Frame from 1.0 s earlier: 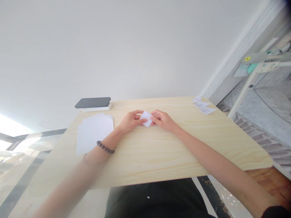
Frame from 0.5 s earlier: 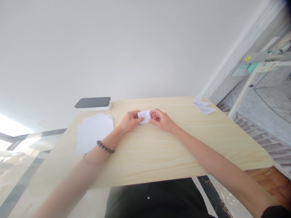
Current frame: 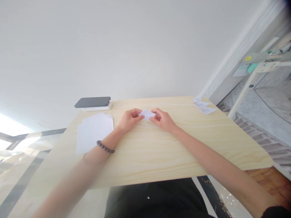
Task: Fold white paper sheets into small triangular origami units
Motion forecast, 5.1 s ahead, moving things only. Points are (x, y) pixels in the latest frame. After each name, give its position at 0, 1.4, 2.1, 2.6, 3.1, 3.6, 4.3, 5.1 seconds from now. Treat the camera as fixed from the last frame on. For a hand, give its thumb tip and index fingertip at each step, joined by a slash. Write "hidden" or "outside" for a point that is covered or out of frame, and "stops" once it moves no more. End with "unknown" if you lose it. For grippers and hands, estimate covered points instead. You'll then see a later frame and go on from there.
left hand: (144, 117)/(144, 115) (144, 118)/(141, 119) (144, 119)/(146, 115) (145, 120)/(148, 119) (144, 119)/(146, 120) (145, 119)/(146, 119) (144, 119)/(145, 119) (142, 118)/(144, 118)

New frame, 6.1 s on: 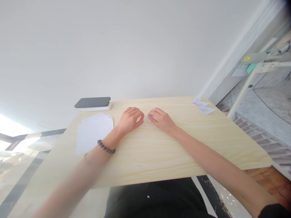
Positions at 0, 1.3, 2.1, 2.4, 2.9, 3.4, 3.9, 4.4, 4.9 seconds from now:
left hand: (142, 118)/(144, 117) (143, 118)/(144, 118) (143, 118)/(145, 117) (144, 118)/(143, 111) (144, 116)/(144, 113) (145, 116)/(146, 117) stops
right hand: (150, 118)/(148, 118) (150, 118)/(152, 118) (150, 118)/(154, 120) (152, 116)/(154, 119) (151, 120)/(150, 117) (151, 119)/(149, 120) (153, 116)/(151, 117) (152, 117)/(151, 118) (150, 120)/(149, 120)

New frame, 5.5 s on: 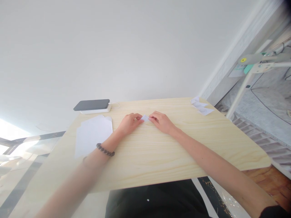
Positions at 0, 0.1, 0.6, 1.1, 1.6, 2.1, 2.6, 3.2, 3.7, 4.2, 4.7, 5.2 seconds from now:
left hand: (143, 120)/(143, 120) (143, 120)/(142, 120) (143, 118)/(142, 119) (143, 120)/(142, 118) (143, 121)/(146, 113) (144, 122)/(146, 115) (146, 122)/(146, 115) (147, 122)/(145, 113) (146, 115)/(150, 120) (146, 117)/(148, 118) stops
right hand: (151, 119)/(150, 121) (151, 119)/(150, 121) (151, 117)/(150, 116) (151, 117)/(150, 117) (151, 117)/(149, 116) (152, 117)/(149, 115) (151, 120)/(149, 116) (151, 118)/(149, 118) (150, 119)/(151, 121) (152, 119)/(149, 116) (152, 119)/(148, 119) (150, 120)/(150, 117)

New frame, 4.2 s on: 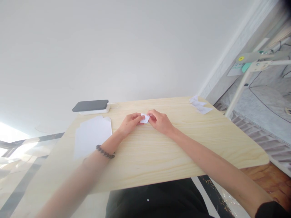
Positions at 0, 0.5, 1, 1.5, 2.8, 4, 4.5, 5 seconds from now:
left hand: (144, 116)/(147, 118) (143, 116)/(146, 117) (146, 123)/(146, 119) (145, 121)/(144, 117) (146, 122)/(146, 124) (146, 125)/(147, 123) (146, 124)/(147, 121) (144, 119)/(145, 119)
right hand: (151, 119)/(148, 116) (151, 119)/(147, 119) (149, 120)/(149, 117) (150, 119)/(150, 121) (149, 118)/(149, 121) (148, 120)/(153, 125) stops

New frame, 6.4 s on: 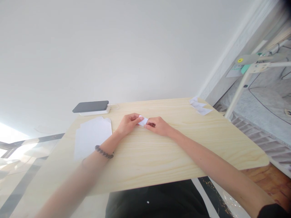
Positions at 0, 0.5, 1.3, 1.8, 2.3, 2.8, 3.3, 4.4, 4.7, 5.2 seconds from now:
left hand: (143, 118)/(144, 120) (143, 118)/(143, 119) (143, 118)/(142, 117) (144, 120)/(145, 119) (145, 121)/(145, 121) (144, 119)/(144, 120) (138, 113)/(139, 115) (141, 122)/(143, 120) (143, 124)/(141, 122) (142, 123)/(142, 122)
right hand: (146, 127)/(149, 130) (147, 126)/(150, 129) (149, 121)/(150, 123) (150, 119)/(148, 120) (148, 121)/(146, 121) (149, 119)/(147, 120) (153, 113)/(151, 114) (151, 115)/(149, 115) (151, 118)/(147, 117) (148, 124)/(148, 122)

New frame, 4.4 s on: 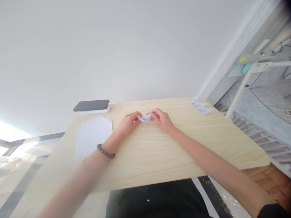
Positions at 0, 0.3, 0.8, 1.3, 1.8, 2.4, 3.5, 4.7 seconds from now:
right hand: (152, 115)/(150, 115) (152, 118)/(147, 116) (148, 123)/(149, 122) (149, 124)/(149, 123) (149, 123)/(147, 122) (149, 123)/(148, 122) (149, 121)/(152, 117) (149, 122)/(146, 122)

